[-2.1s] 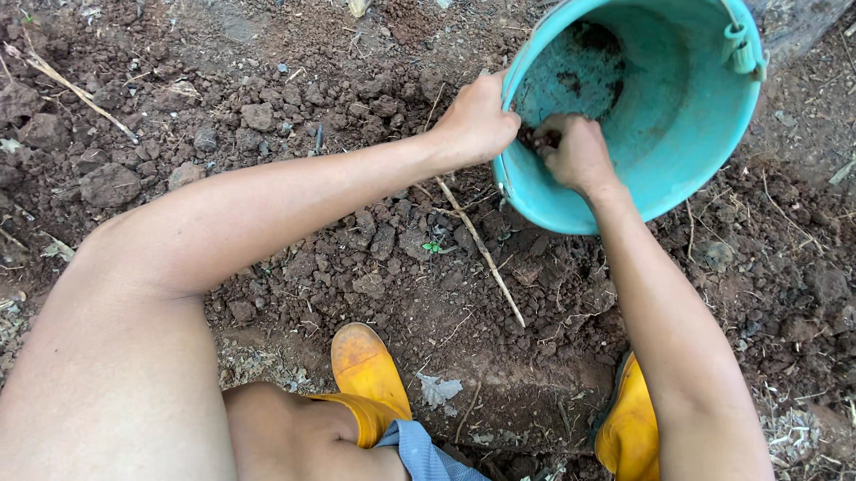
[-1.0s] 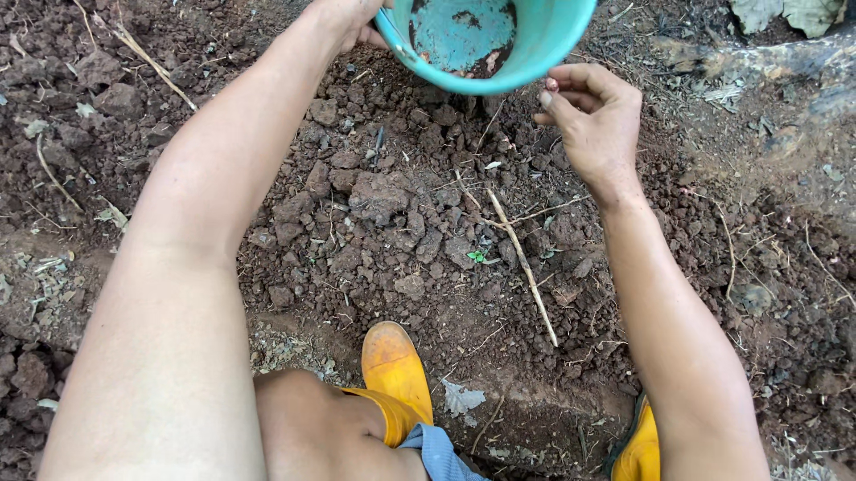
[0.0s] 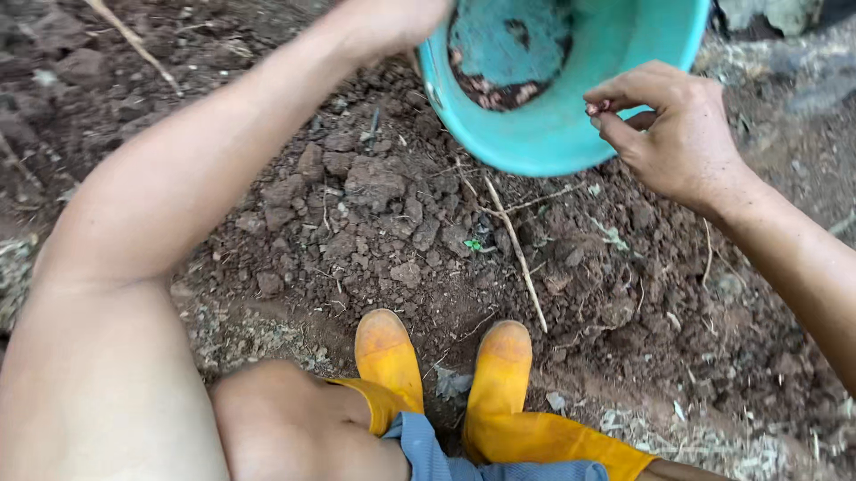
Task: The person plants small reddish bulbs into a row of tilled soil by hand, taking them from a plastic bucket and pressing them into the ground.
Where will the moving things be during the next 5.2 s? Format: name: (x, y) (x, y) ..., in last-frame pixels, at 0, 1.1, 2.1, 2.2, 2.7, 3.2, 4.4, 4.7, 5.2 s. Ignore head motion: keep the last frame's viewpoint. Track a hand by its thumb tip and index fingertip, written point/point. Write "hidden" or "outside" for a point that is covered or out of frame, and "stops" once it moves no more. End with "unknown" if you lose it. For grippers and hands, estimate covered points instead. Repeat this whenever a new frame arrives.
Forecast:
turquoise plastic bucket: (555, 67) (545, 77) outside outside outside outside outside stops
small reddish bulb: (597, 107) hidden hidden (432, 43) (422, 151) outside outside (290, 5) (280, 8)
left hand: (447, 6)/outside (372, 87)/(379, 71) outside outside outside outside outside outside/(268, 9) outside/(256, 28)
right hand: (598, 110)/(586, 101) (588, 75)/(574, 58) (441, 32)/(436, 18) (442, 56)/(440, 42) (426, 173)/(424, 136) (273, 32)/outside (310, 51)/outside (309, 56)/(320, 10) (292, 49)/(294, 9)

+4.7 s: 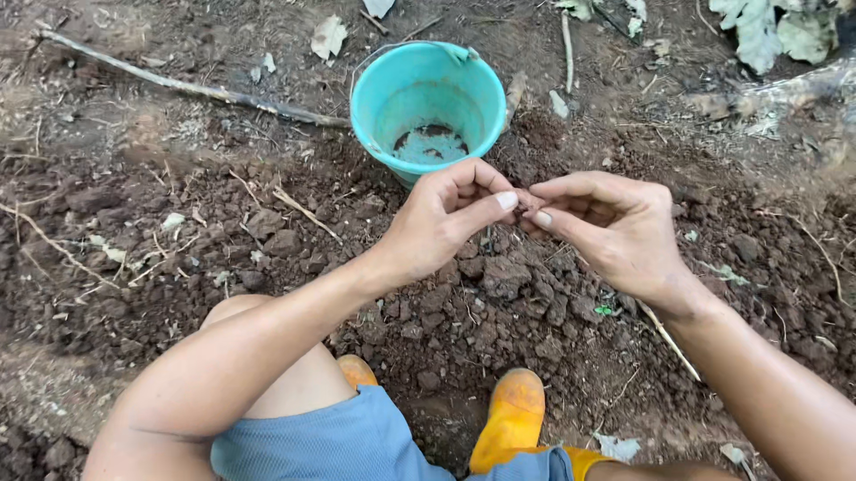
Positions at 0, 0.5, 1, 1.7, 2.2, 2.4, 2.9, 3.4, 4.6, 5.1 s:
turquoise plastic bucket: (428, 112) (428, 112) (428, 112) (433, 124) (432, 121) (434, 124) (438, 150) (447, 168) (424, 140) (424, 140)
small reddish bulb: hidden hidden hidden hidden hidden hidden hidden hidden (493, 167) (528, 222)
left hand: (513, 203)/(514, 207) (508, 206)/(507, 217) (520, 214)/(523, 195) (455, 208)/(451, 158) (436, 200)/(447, 193) (445, 206)/(448, 209) (444, 245)/(449, 242) (451, 248)/(456, 241) (469, 191)/(474, 165) (522, 222)/(521, 223)
right hand: (536, 224)/(536, 197) (531, 223)/(524, 202) (541, 201)/(541, 183) (525, 189)/(525, 183) (515, 200)/(513, 193) (519, 188)/(517, 184) (444, 163)/(438, 158) (456, 181)/(446, 176) (497, 174)/(486, 163) (539, 224)/(528, 212)

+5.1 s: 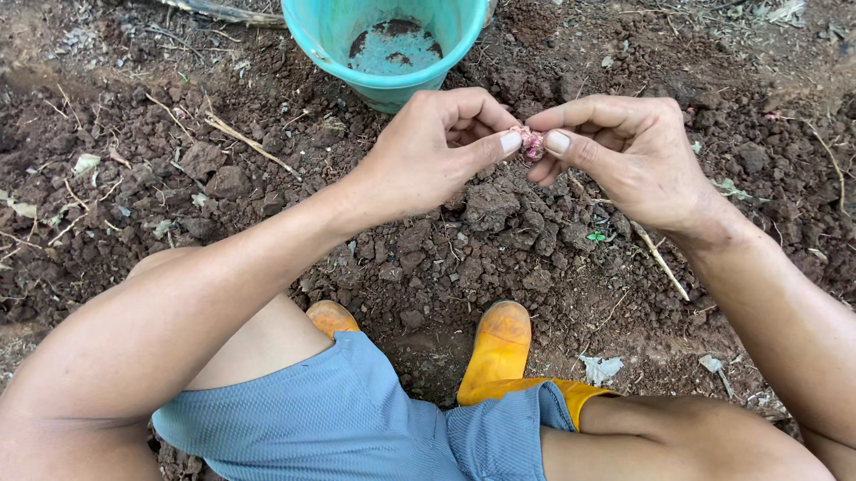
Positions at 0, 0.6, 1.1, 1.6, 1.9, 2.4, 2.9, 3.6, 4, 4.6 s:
turquoise plastic bucket: (387, 37) (387, 37) (387, 37) (387, 37) (387, 37) (379, 23) (364, 11) (349, 13) (346, 15) (320, 39)
small reddish bulb: (530, 142) (536, 134) (534, 133) (535, 139) (523, 133) (484, 97) (446, 97) (419, 110) (418, 109) hidden
left hand: (523, 141)/(521, 143) (530, 144)/(540, 133) (525, 150)/(538, 135) (525, 137)/(523, 152) (519, 139)/(519, 142) (424, 125)/(427, 55) (370, 68)/(377, 67) (367, 77)/(371, 67) (364, 98)/(372, 63) (350, 149)/(355, 149)
right hand: (544, 143)/(529, 127) (555, 151)/(547, 134) (548, 155)/(550, 125) (552, 128)/(541, 145) (538, 134)/(530, 125) (488, 102)/(487, 93) (441, 93)/(444, 95) (427, 104)/(424, 106) (426, 105)/(422, 103) (418, 49)/(418, 31)

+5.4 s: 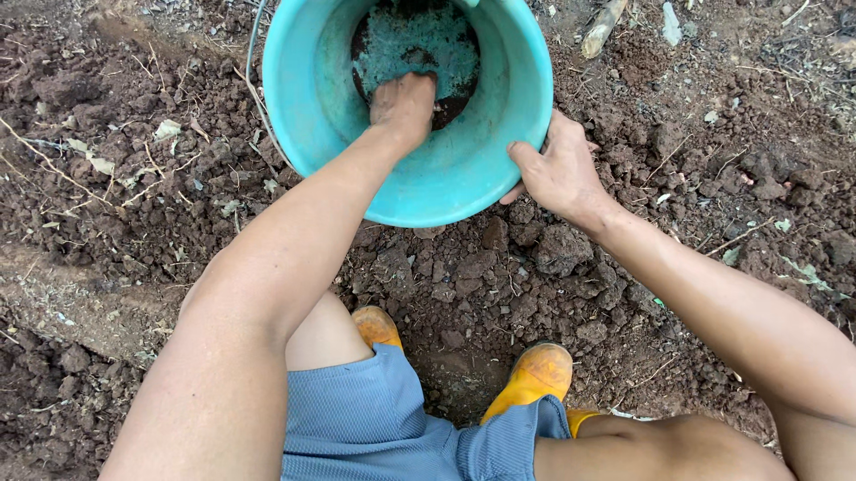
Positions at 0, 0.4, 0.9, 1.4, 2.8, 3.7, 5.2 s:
turquoise plastic bucket: (408, 91) (408, 87) (418, 35) (431, 21) (448, 16) stops
small reddish bulb: hidden hidden hidden hidden (696, 240) (698, 250) (621, 185)
left hand: (412, 111)/(424, 100) (428, 104)/(429, 102) (439, 51)/(436, 51) (455, 67)/(450, 63) (705, 260)/(710, 239) (709, 263)/(702, 260) (609, 199)/(616, 186)
right hand: (515, 145)/(513, 125) (516, 137)/(515, 124) (489, 68)/(484, 69) (484, 61)/(487, 65) (734, 277)/(737, 250) (765, 272)/(721, 281) (632, 206)/(633, 186)

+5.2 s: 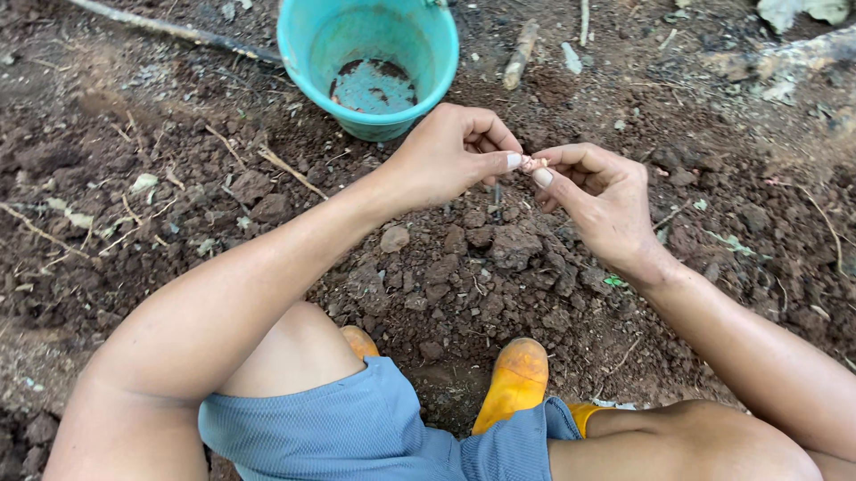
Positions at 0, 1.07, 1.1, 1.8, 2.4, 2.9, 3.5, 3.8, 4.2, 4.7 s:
turquoise plastic bucket: (369, 61) (376, 56) (376, 55) (358, 67) (399, 105) stops
small reddish bulb: (532, 164) hidden hidden hidden (378, 153) stops
left hand: (515, 165)/(520, 156) (404, 123)/(404, 121) (403, 122)/(405, 121) (413, 146)/(426, 128) (451, 242)/(457, 234) (536, 255)/(531, 224) (540, 236)/(521, 209) (538, 234)/(520, 209) (482, 223)/(470, 201) (464, 250)/(451, 223)
right hand: (537, 172)/(536, 158) (398, 131)/(395, 131) (398, 130)/(395, 130) (456, 146)/(455, 142) (572, 272)/(557, 222) (580, 268)/(563, 233) (543, 168)/(531, 150) (529, 171)/(510, 143) (516, 168)/(505, 145) (473, 243)/(461, 216)

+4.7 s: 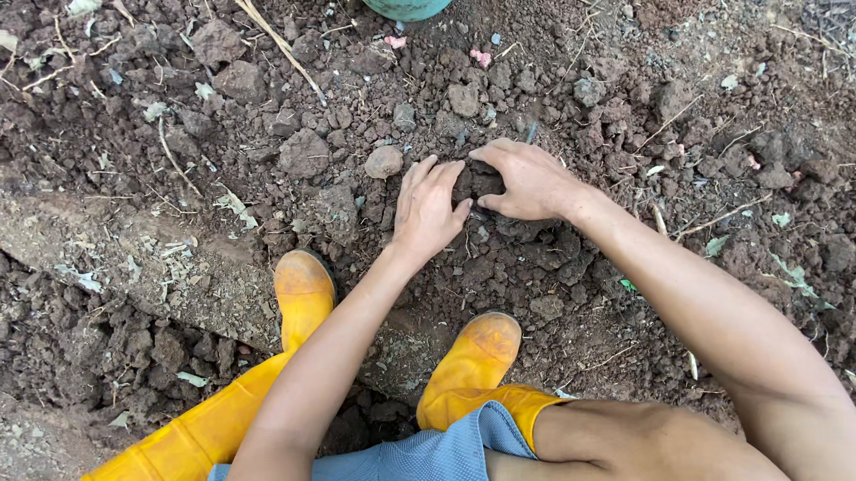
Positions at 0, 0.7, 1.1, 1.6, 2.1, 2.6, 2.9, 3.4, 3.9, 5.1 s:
pale round soil clod: (384, 162) (384, 162) (384, 162) (384, 162) (391, 165) (394, 163) (390, 158) (382, 151) (373, 142) (380, 104)
dark soil clod: (483, 174) (499, 81) (473, 74) hidden hidden hidden hidden hidden hidden hidden
left hand: (468, 204)/(461, 166) (484, 156)/(472, 111) (471, 125)/(461, 88) (470, 128)/(461, 92) (409, 177)/(389, 141) (404, 183)/(397, 150) (404, 188)/(400, 151) (402, 178)/(401, 154) (391, 154)/(378, 124) (383, 126)/(375, 87)
right hand: (478, 203)/(475, 161) (492, 89)/(483, 65) (484, 84)/(468, 52) (492, 96)/(469, 65) (428, 158)/(408, 133) (441, 192)/(418, 166) (431, 207)/(426, 174) (431, 204)/(427, 174) (424, 151)/(412, 139) (442, 114)/(434, 80)

